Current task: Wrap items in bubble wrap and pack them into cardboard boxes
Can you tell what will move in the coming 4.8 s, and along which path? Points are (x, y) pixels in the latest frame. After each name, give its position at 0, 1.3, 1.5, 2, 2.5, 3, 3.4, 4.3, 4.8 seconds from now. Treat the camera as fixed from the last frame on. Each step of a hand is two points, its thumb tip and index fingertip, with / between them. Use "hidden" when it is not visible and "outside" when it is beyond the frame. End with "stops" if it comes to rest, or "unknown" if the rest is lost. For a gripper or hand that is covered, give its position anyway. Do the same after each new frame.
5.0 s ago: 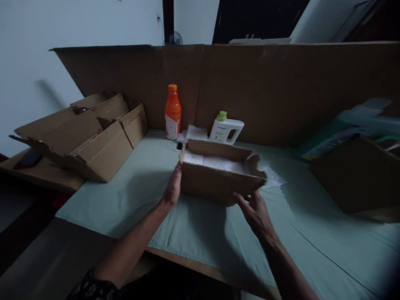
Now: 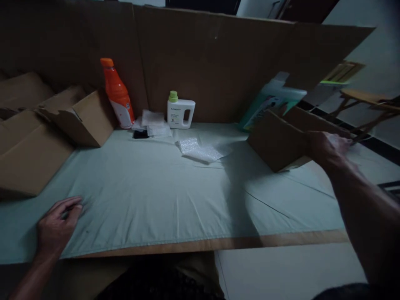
cardboard box with red packet: (291, 140) (143, 147) (145, 139) (134, 138) stops
long bubble wrap strip: (200, 151) (200, 151) (200, 151) (188, 166) (160, 216) (160, 195) (159, 213) (138, 222) (143, 235)
left hand: (79, 204)/(81, 201) (133, 173)/(127, 163) (134, 168)/(127, 156) (126, 208)/(127, 197) (139, 201)/(143, 188) (140, 179)/(147, 173) (139, 172)/(140, 163) (117, 249)/(120, 249) (117, 259)/(118, 260)
right hand: (304, 128)/(303, 153) (176, 172)/(175, 162) (183, 162)/(181, 150) (195, 181)/(195, 184) (147, 193)/(147, 188) (162, 198)/(164, 194) (175, 222)/(177, 226) (148, 246)/(145, 204) (154, 170)/(154, 167)

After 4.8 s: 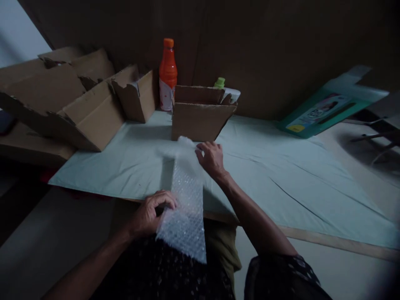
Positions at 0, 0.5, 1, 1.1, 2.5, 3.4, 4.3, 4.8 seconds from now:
long bubble wrap strip: (186, 200) (190, 173) (190, 173) (190, 171) (188, 174) (184, 174) (201, 172) (245, 111)
left hand: (172, 210)/(174, 210) (167, 162)/(171, 148) (176, 161)/(175, 152) (178, 177)/(176, 169) (180, 191)/(183, 181) (178, 180)/(180, 174) (190, 162)/(186, 149) (183, 118)/(191, 116)
right hand: (196, 151)/(195, 149) (215, 141)/(221, 131) (211, 151)/(212, 146) (204, 167)/(203, 162) (194, 198)/(190, 190) (192, 191)/(190, 179) (208, 175)/(208, 169) (252, 115)/(256, 111)

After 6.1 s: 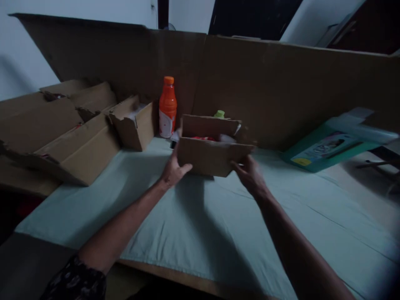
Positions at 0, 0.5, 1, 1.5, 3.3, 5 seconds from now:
cardboard box with red packet: (211, 150) (140, 168) (95, 153) (100, 150) stops
left hand: (191, 166)/(184, 143) (132, 203)/(117, 186) (112, 192)/(89, 177) (138, 207)/(134, 190) (168, 163)/(171, 163) (169, 162)/(174, 161)
right hand: (226, 162)/(229, 157) (168, 169)/(172, 160) (123, 171)/(128, 155) (143, 207)/(138, 196) unknown

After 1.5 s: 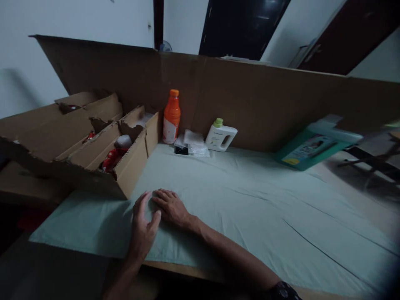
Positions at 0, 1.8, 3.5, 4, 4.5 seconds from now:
small bubble wrap roll: hidden hidden hidden (125, 117) (186, 122)
left hand: (154, 208)/(149, 193) (174, 167)/(178, 167) stops

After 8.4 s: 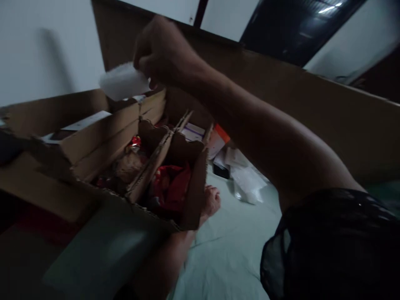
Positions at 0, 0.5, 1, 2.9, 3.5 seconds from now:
small bubble wrap roll: (125, 82) (266, 155) (231, 153) hidden hidden
small bubble wrap roll: hidden hidden hidden (187, 55) (247, 150)
right hand: (162, 67)/(151, 71) (284, 168)/(279, 163) (222, 166)/(222, 159) (189, 71)/(182, 69) (246, 156)/(244, 155)

